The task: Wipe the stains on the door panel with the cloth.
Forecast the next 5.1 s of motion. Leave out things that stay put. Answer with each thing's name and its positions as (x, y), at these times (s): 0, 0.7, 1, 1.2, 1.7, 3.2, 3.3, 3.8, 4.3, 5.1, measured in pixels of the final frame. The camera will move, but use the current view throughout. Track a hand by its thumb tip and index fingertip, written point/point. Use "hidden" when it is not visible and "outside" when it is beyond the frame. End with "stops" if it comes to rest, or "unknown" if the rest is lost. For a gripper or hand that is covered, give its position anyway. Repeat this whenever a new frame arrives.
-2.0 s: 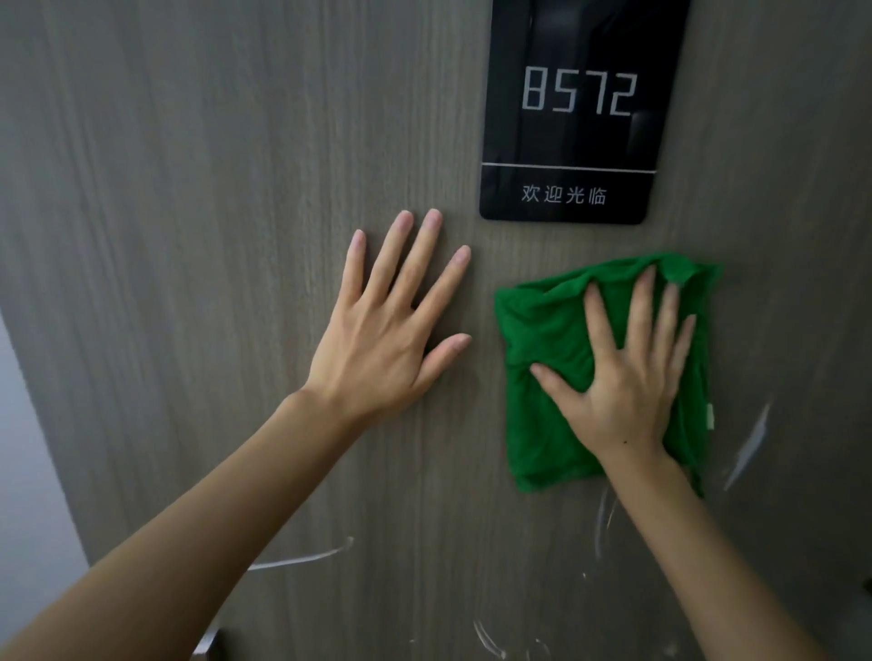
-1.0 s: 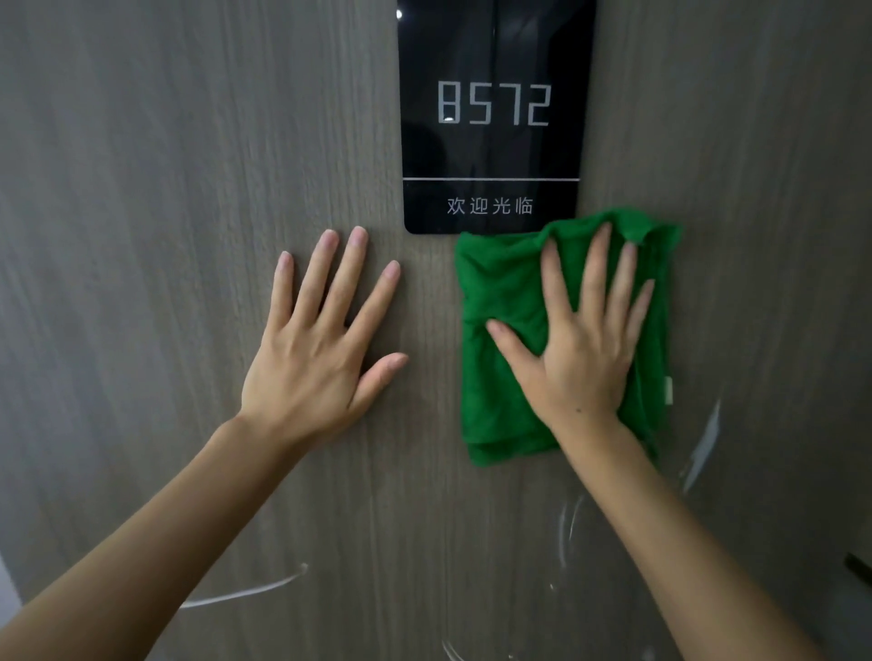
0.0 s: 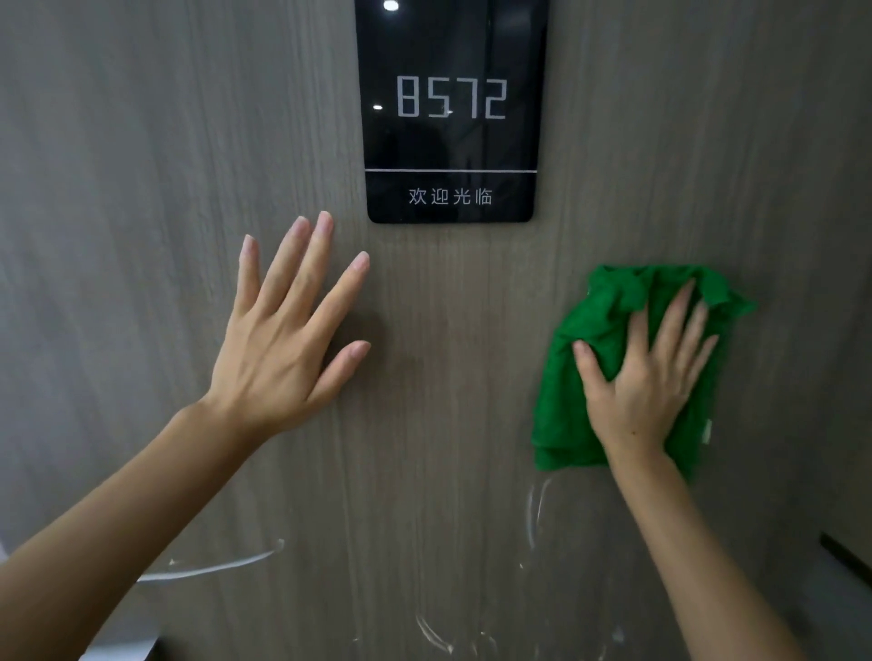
green cleaning cloth: (634, 368) (557, 449) (623, 352) (569, 418) (651, 361) (573, 493) (626, 454) (661, 382) (588, 526) (429, 467)
left hand: (371, 321)/(360, 239) (550, 293)/(559, 223) (559, 297)/(559, 224) (561, 295)/(561, 224) (556, 293)/(560, 222) (613, 317)/(618, 249) (612, 317)/(615, 251) (613, 326)/(618, 258) (510, 407)/(527, 348) (323, 322)/(307, 247)
right hand: (577, 329)/(632, 303) (504, 456)/(509, 388) (549, 329)/(590, 260) (497, 410)/(521, 348) (588, 356)/(612, 279) (538, 506)/(522, 445) (576, 463)/(572, 394) (606, 346)/(646, 307) (539, 531)/(544, 468) (365, 481)/(379, 401)

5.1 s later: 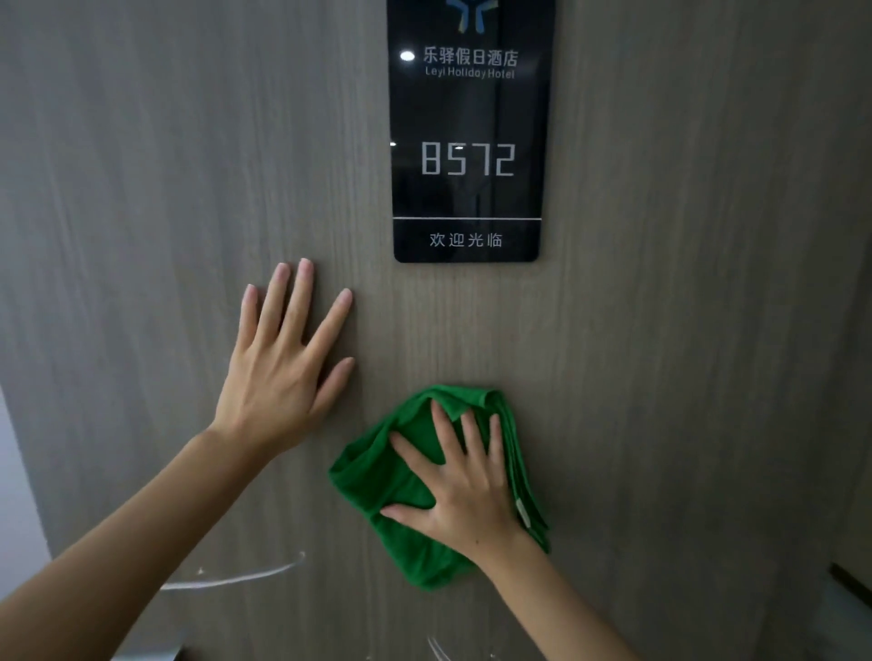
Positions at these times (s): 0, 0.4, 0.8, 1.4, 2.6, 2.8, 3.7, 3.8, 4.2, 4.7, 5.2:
green cleaning cloth: (443, 484) (487, 442) (468, 434) (467, 436) (396, 401) (391, 399) (225, 569) (214, 561) (170, 597) (167, 569) (193, 570)
left hand: (351, 348)/(339, 282) (344, 352)/(341, 286) (329, 366)/(336, 302) (297, 371)/(308, 309) (156, 415)/(129, 361) (155, 414)/(128, 362) (126, 399)/(117, 339) (126, 399)/(117, 340) (124, 399)/(119, 340) (128, 399)/(122, 341) (132, 400)/(121, 341)
right hand: (383, 496)/(397, 421) (413, 422)/(473, 361) (409, 415)/(463, 358) (375, 361)/(452, 310) (288, 424)/(306, 327) (281, 413)/(331, 304) (139, 591)/(164, 495) (120, 576)/(173, 483) (79, 599)/(138, 518) (64, 544)/(151, 473) (127, 511)/(229, 460)

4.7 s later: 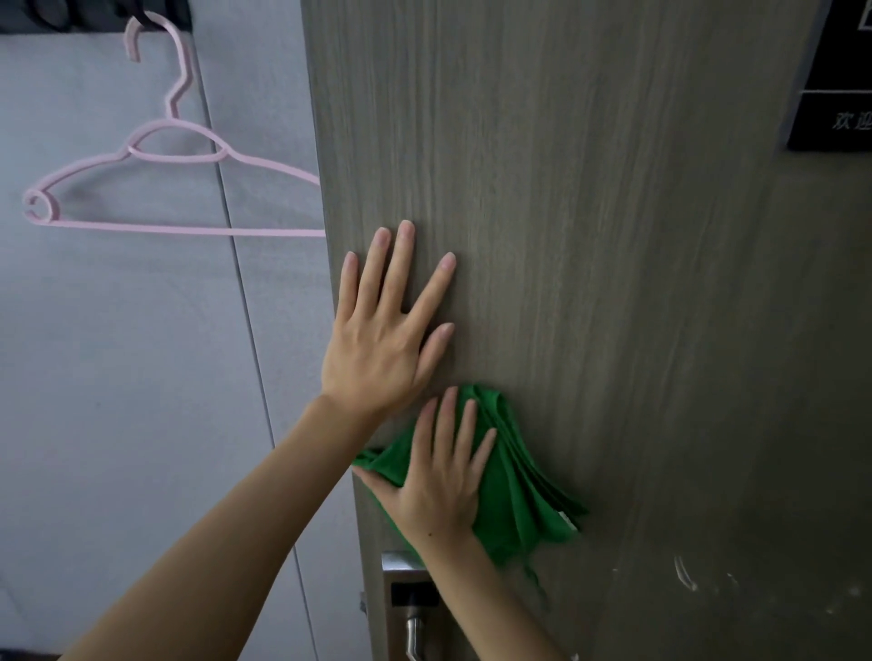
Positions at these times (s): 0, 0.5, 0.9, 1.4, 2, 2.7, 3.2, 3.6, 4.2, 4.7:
green cleaning cloth: (470, 480) (522, 481) (461, 508) (564, 506) (471, 520) (709, 439) (825, 411) (807, 453) (634, 559) (700, 559)
left hand: (448, 310)/(442, 247) (451, 312)/(441, 248) (448, 309)/(439, 245) (451, 311)/(439, 247) (450, 312)/(441, 248) (452, 312)/(436, 245) (655, 448)/(640, 388) (640, 510)/(624, 462) (560, 620)/(530, 583) (557, 615)/(530, 579)
right hand: (357, 453)/(437, 390) (426, 424)/(535, 377) (379, 499)/(417, 423) (455, 484)/(526, 424) (394, 504)/(443, 438) (609, 381)/(722, 332) (710, 419)/(768, 321) (704, 441)/(773, 358) (563, 576)/(601, 520) (620, 548)/(671, 490)

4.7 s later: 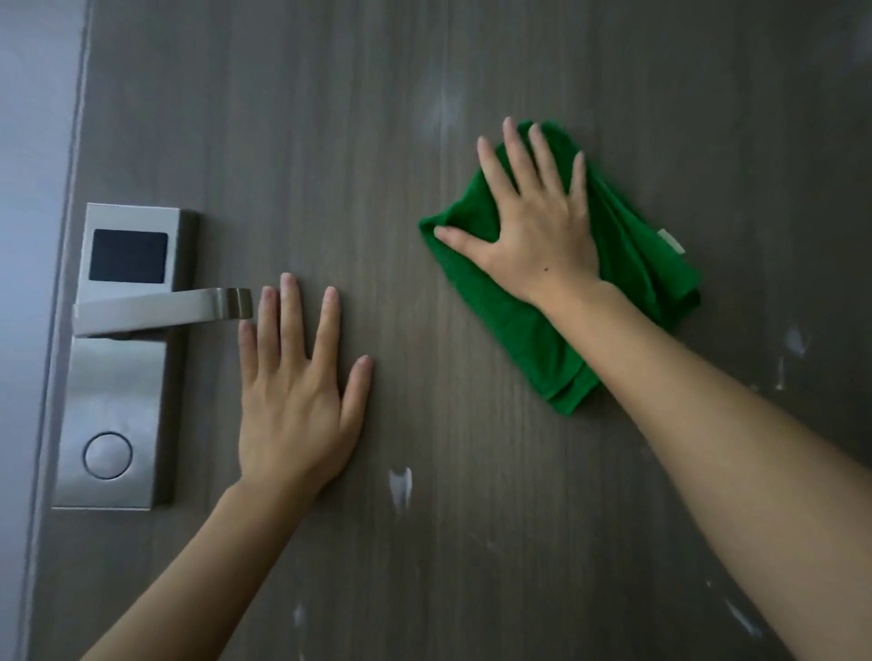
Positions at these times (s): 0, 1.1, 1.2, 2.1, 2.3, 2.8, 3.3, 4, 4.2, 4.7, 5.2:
green cleaning cloth: (559, 267) (488, 463) (461, 524) (509, 477) (507, 455) (544, 441) (644, 411) (680, 330) (666, 449) (765, 381) (756, 462)
left hand: (363, 356)/(323, 287) (351, 348)/(321, 287) (352, 348)/(320, 287) (353, 352)/(319, 287) (357, 351)/(319, 286) (363, 352)/(319, 285) (495, 369)/(457, 298) (496, 370)/(458, 299) (499, 370)/(461, 299) (577, 416)/(548, 340) (585, 424)/(555, 350)
right hand: (440, 227)/(486, 137) (369, 473)/(394, 363) (348, 547)/(363, 431) (397, 469)/(425, 362) (403, 426)/(447, 337) (435, 445)/(445, 336) (535, 344)/(593, 275) (583, 266)/(635, 201) (552, 386)/(605, 312) (676, 309)/(717, 253) (653, 410)/(692, 333)

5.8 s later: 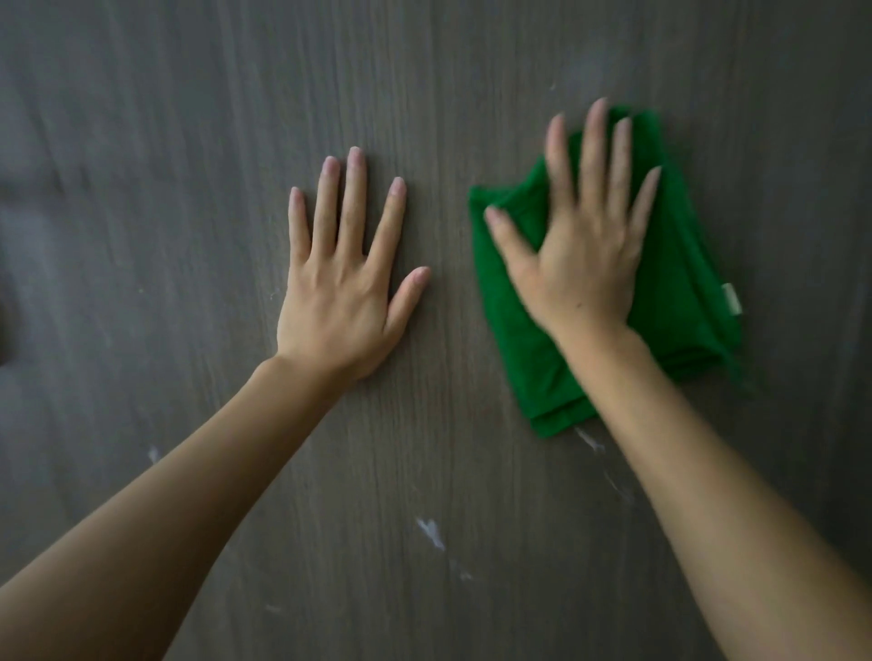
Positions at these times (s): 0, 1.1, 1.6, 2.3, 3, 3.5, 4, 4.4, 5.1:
green cleaning cloth: (604, 275) (619, 133) (545, 331) (437, 295) (237, 554) (216, 386) (227, 526) (217, 423) (258, 541)
left hand: (423, 259)/(390, 174) (417, 252)/(378, 176) (412, 248)/(382, 178) (309, 247)/(289, 155) (80, 333)/(42, 246) stops
right hand: (491, 205)/(562, 118) (519, 53)/outside (430, 297)/(463, 204) (322, 227)/(381, 146) (147, 598)/(98, 524) (102, 382)/(117, 280) (123, 574)/(91, 472) (86, 433)/(115, 328) (171, 579)/(117, 493)

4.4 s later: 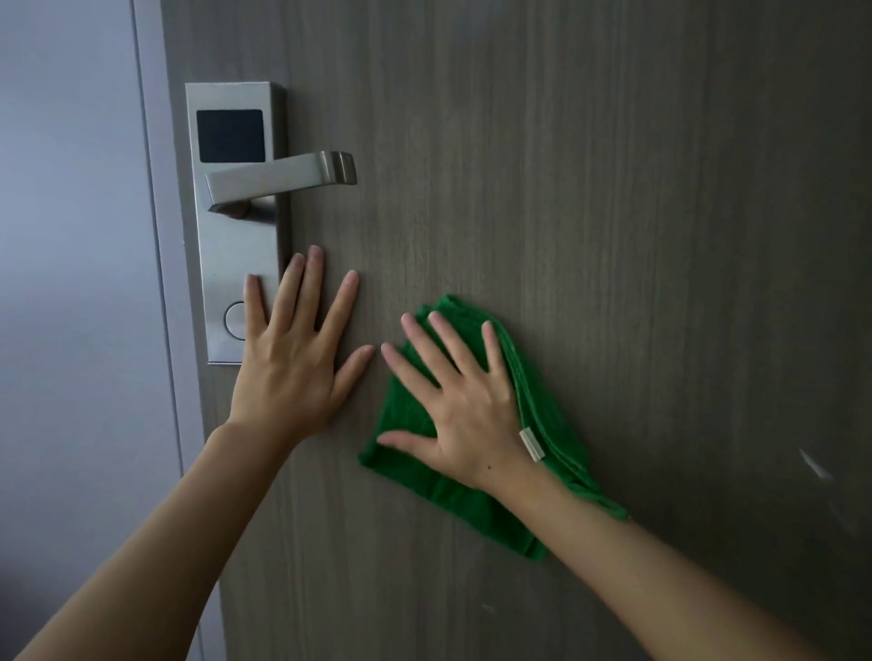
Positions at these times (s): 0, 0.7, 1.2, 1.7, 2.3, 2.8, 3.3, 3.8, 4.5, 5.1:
green cleaning cloth: (477, 425) (479, 540) (478, 409) (495, 589) (505, 523) (616, 522) (674, 514) (740, 495) (533, 597) (721, 464)
left hand: (369, 338)/(343, 269) (371, 338)/(345, 267) (371, 339)/(345, 266) (375, 341)/(346, 265) (460, 371)/(438, 299) (541, 380)/(532, 314) stops
right hand: (373, 426)/(390, 338) (393, 570)/(367, 483) (385, 395)/(414, 311) (413, 609)/(393, 528) (420, 506)/(438, 429) (517, 524)/(521, 444) (557, 487)/(608, 408) (628, 473)/(657, 388) (453, 587)/(466, 508) (599, 428)/(641, 353)

